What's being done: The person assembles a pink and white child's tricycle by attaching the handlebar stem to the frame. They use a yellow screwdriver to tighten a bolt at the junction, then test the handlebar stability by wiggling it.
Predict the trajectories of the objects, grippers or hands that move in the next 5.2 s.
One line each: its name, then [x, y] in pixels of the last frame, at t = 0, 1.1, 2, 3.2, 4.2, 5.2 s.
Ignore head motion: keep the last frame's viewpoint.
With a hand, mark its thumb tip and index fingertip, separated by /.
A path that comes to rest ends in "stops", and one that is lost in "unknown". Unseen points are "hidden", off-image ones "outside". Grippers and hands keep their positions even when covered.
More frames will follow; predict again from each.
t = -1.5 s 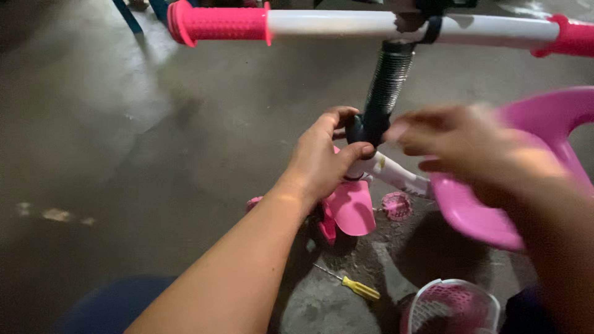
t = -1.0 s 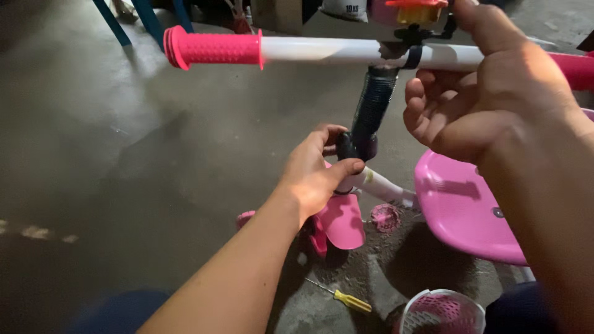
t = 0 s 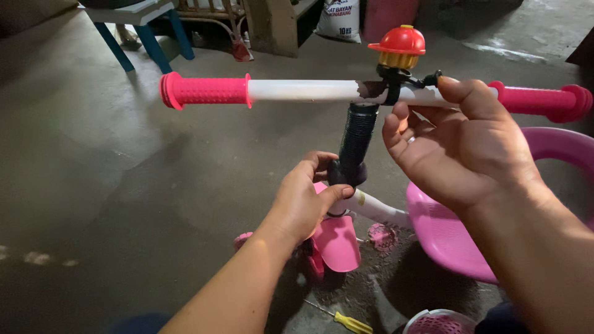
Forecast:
pink and white child's tricycle: [376, 209] [364, 204] [364, 207] [351, 195] [354, 195] [357, 187]
left hand: [352, 192]/[337, 158] [340, 188]/[331, 152] [345, 196]/[338, 175] [340, 204]/[333, 181] [340, 194]/[339, 178] [343, 207]/[334, 180]
right hand: [449, 78]/[423, 90] [350, 177]/[351, 156] [347, 180]/[352, 161] [348, 201]/[353, 176] [350, 205]/[355, 182] [352, 198]/[357, 174]

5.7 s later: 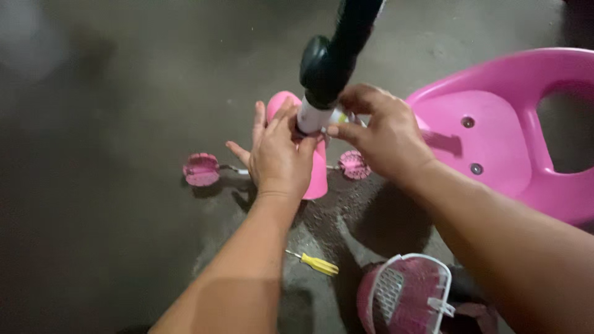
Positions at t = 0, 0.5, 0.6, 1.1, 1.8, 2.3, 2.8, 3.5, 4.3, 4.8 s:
yellow screwdriver: [309, 261] [309, 261] [309, 261] [309, 261] [309, 261] [309, 261] [295, 254] [305, 253] [426, 207] [392, 203]
pink and white child's tricycle: [340, 118] [341, 119] [342, 117] [347, 116] [343, 113] [362, 136] [345, 141] [355, 139] [364, 130] [370, 134]
left hand: [319, 139]/[301, 103] [322, 139]/[291, 111] [323, 136]/[294, 106] [328, 135]/[308, 104] [327, 128]/[310, 90] [330, 139]/[318, 99] [307, 153]/[297, 119] [313, 149]/[299, 115] [302, 144]/[303, 105] [306, 146]/[306, 109]
right hand: [332, 129]/[340, 97] [328, 133]/[341, 100] [330, 131]/[342, 102] [334, 128]/[343, 99] [330, 129]/[339, 98] [336, 214]/[344, 201] [308, 274]/[315, 258] [324, 275]/[324, 271] [385, 203]/[399, 193] [373, 199]/[386, 186]

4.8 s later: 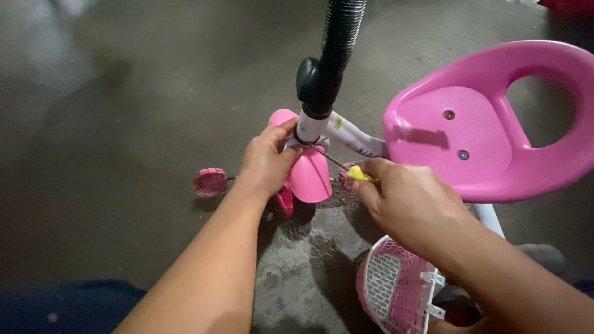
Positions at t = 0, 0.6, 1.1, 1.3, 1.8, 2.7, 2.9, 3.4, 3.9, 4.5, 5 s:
yellow screwdriver: [353, 172] [344, 163] [352, 163] [344, 167] [369, 176] [351, 175] [339, 181] [347, 182] [341, 184] [352, 176] [345, 182]
right hand: [353, 183]/[366, 175] [342, 161]/[351, 164] [357, 174]/[357, 155] [348, 182]/[360, 171] [368, 186]/[382, 180] [360, 186]/[352, 173] [346, 195]/[342, 178] [347, 192]/[348, 178] [342, 196]/[341, 180] [350, 185]/[354, 170] [347, 193]/[347, 177]

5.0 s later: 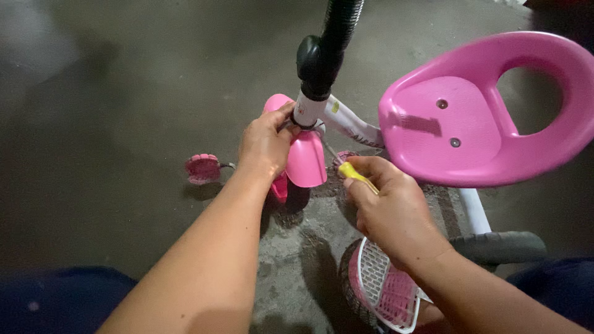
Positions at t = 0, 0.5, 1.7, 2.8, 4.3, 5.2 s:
yellow screwdriver: [345, 168] [346, 166] [375, 149] [372, 152] [374, 145] [377, 147]
left hand: [295, 131]/[296, 105] [299, 129]/[297, 103] [322, 105]/[315, 79] [324, 105]/[314, 91] [322, 99]/[314, 91] [321, 97]/[308, 93]
right hand: [346, 181]/[345, 165] [348, 178]/[342, 161] [374, 172]/[375, 137] [371, 179]/[380, 172] [373, 152]/[372, 164] [365, 157]/[380, 163]

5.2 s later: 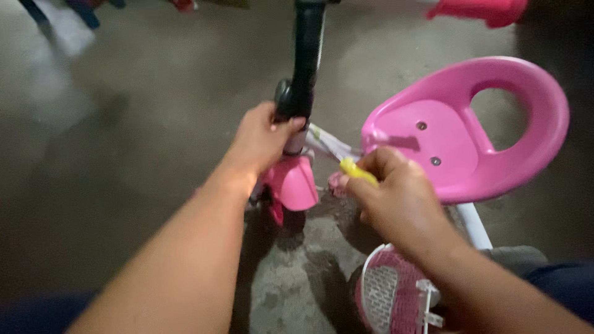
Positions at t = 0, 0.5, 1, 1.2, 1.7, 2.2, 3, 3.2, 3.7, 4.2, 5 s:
yellow screwdriver: [347, 166] [348, 172] [326, 171] [329, 166] [339, 161] [340, 157] [335, 158] [336, 156] [333, 164] stops
left hand: [299, 124]/[288, 121] [292, 116]/[292, 117] [292, 105]/[291, 106] [293, 107]/[292, 109] [294, 105]/[292, 105] [294, 107]/[292, 105] [293, 105]/[292, 103] [293, 108]/[291, 105] [293, 120]/[291, 104] stops
right hand: [337, 177]/[353, 181] [346, 183]/[351, 184] [316, 180]/[335, 169] [331, 182]/[341, 174] [339, 171]/[348, 176] [340, 164]/[349, 178] [336, 164]/[347, 168] [342, 169]/[350, 178] [335, 162]/[330, 178] [330, 170]/[356, 168] [334, 173]/[350, 179]

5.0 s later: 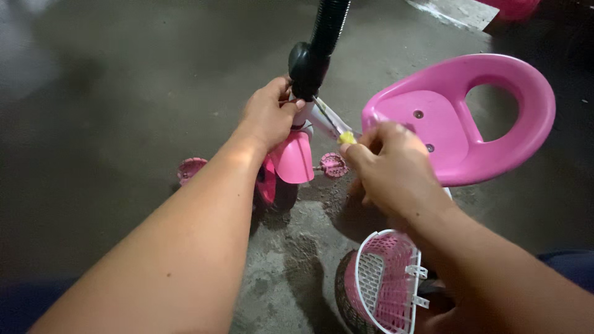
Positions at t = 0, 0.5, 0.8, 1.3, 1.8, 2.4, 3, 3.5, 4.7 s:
yellow screwdriver: [345, 137] [352, 113] [347, 142] [351, 137] [342, 138] [342, 138] [348, 139] [346, 137] [344, 136]
left hand: [300, 102]/[298, 82] [299, 101]/[296, 81] [299, 102]/[298, 85] [298, 101]/[297, 79] [297, 99]/[296, 85] [313, 55]/[284, 23] [320, 71]/[290, 55] [307, 55]/[284, 30] [283, 17]/[255, 24]
right hand: [346, 148]/[358, 157] [360, 123]/[371, 122] [347, 137]/[342, 153] [360, 127]/[350, 134] [340, 143]/[337, 157] [348, 138]/[340, 156] [354, 139]/[346, 150] [353, 141]/[348, 152] [346, 139]/[351, 154]

